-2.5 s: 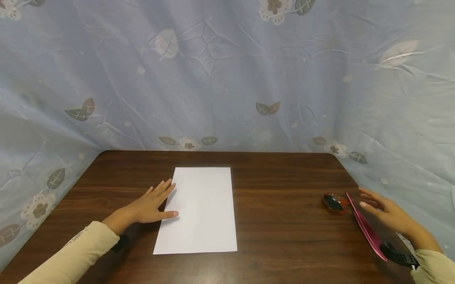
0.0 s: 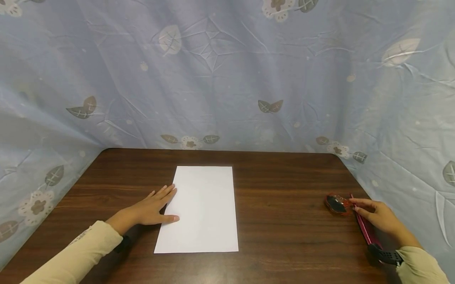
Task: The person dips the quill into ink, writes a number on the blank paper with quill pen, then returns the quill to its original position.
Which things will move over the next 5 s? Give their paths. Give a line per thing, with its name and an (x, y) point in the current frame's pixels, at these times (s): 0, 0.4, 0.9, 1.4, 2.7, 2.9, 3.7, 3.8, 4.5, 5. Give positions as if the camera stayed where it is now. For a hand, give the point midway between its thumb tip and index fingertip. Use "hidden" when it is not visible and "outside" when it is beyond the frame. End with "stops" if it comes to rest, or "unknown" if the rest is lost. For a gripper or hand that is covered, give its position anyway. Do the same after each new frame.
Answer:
magenta feather quill pen: (363, 226) (363, 223) (362, 215) (370, 209) (393, 202) (390, 200) (385, 204) (383, 204) (375, 199) (369, 196)
right hand: (350, 203) (351, 199) (359, 192) (361, 192) (352, 194) (351, 195) (348, 203) (347, 203) (343, 204) (341, 202)

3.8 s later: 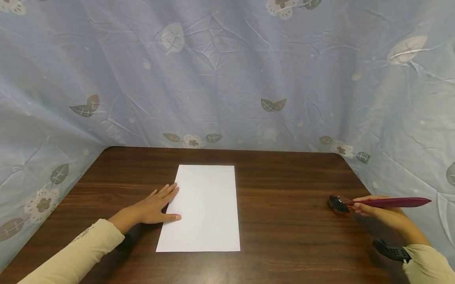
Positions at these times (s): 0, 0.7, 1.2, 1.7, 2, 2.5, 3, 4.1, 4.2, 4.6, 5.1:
magenta feather quill pen: (389, 203) (380, 198) (374, 195) (373, 195) (375, 195) (374, 195) (373, 195) (360, 185) (357, 184) (336, 178) (309, 176)
right hand: (352, 203) (347, 203) (345, 202) (345, 201) (345, 201) (345, 200) (345, 201) (328, 188) (323, 186) (303, 179) (277, 177)

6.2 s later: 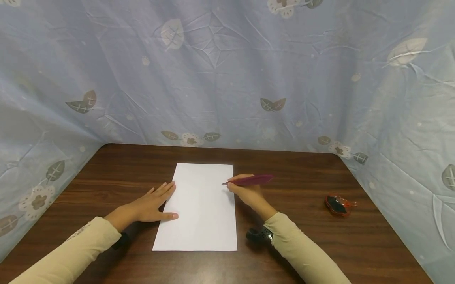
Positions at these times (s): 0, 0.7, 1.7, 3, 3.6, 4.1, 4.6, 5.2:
magenta feather quill pen: (248, 181) (239, 180) (237, 180) (227, 186) (222, 190) (219, 194) (222, 198) (226, 201)
right hand: (227, 183) (221, 181) (221, 182) (209, 189) (204, 194) (201, 199) (205, 209) (208, 210)

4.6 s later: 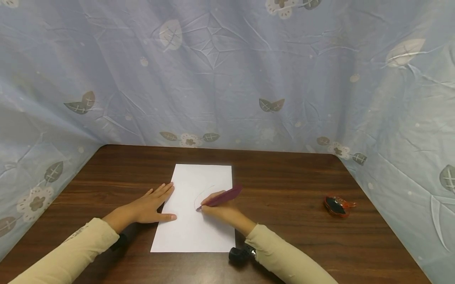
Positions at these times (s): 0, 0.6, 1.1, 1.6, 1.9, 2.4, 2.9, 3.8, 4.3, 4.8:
magenta feather quill pen: (220, 199) (225, 202) (231, 202) (237, 200) (240, 198) (244, 195) (244, 190) (234, 186) (227, 188) (223, 190)
right hand: (204, 210) (206, 211) (212, 212) (218, 211) (221, 209) (224, 204) (224, 197) (215, 193) (208, 195) (204, 199)

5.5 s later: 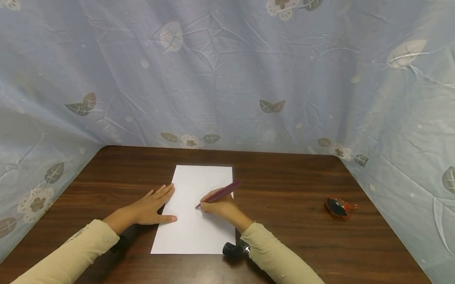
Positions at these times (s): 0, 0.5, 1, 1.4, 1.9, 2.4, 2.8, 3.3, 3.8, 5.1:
magenta feather quill pen: (220, 194) (228, 187) (249, 178) (267, 179) (289, 183) (313, 191) (309, 201) (300, 185) (319, 201) hidden
right hand: (201, 203) (208, 194) (227, 182) (244, 181) (267, 181) (292, 179) (310, 180) (317, 175) (322, 179) unknown

